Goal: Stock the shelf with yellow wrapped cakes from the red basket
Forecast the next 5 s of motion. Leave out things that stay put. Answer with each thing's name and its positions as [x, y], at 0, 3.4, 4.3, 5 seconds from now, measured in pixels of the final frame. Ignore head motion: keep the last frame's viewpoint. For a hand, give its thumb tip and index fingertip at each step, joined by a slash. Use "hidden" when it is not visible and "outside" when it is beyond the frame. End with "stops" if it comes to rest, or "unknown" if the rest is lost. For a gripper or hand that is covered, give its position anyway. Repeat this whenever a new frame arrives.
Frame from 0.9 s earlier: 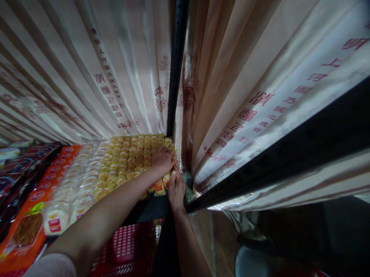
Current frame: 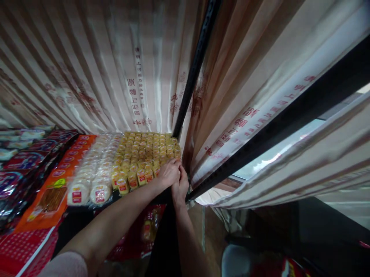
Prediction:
yellow wrapped cake: hidden [139, 216] [158, 200] [176, 168]
left hand: [177, 170]/[180, 168] [131, 222]/[134, 215] [156, 203]/[159, 202] [175, 165]/[175, 158]
right hand: [179, 172]/[179, 165] [146, 218]/[138, 209] [160, 200]/[159, 193] [181, 177]/[182, 168]

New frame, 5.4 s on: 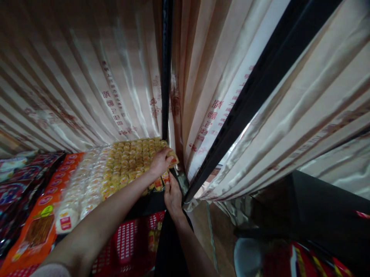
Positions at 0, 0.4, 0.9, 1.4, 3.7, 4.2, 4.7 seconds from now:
left hand: [171, 157]/[173, 151] [171, 162]/[173, 158] [171, 162]/[172, 161] [170, 162]/[172, 162] unknown
right hand: [168, 182]/[168, 172] [170, 181]/[169, 173] [172, 172]/[174, 164] [170, 173]/[171, 164] unknown

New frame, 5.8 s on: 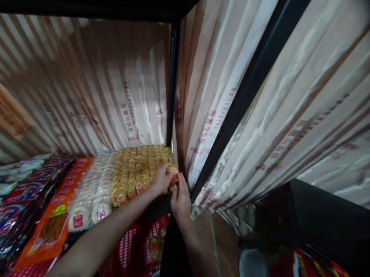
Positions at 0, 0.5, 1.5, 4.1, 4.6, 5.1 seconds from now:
yellow wrapped cake: hidden hidden hidden hidden [132, 239] [153, 206]
left hand: [172, 173]/[173, 167] [176, 170]/[177, 166] [174, 170]/[175, 169] [132, 241]/[137, 233] [127, 242]/[133, 228] [150, 206]/[150, 195]
right hand: [176, 187]/[178, 174] [178, 183]/[179, 172] [175, 183]/[175, 175] [142, 235]/[138, 231] [142, 244]/[136, 229] [156, 214]/[156, 201]

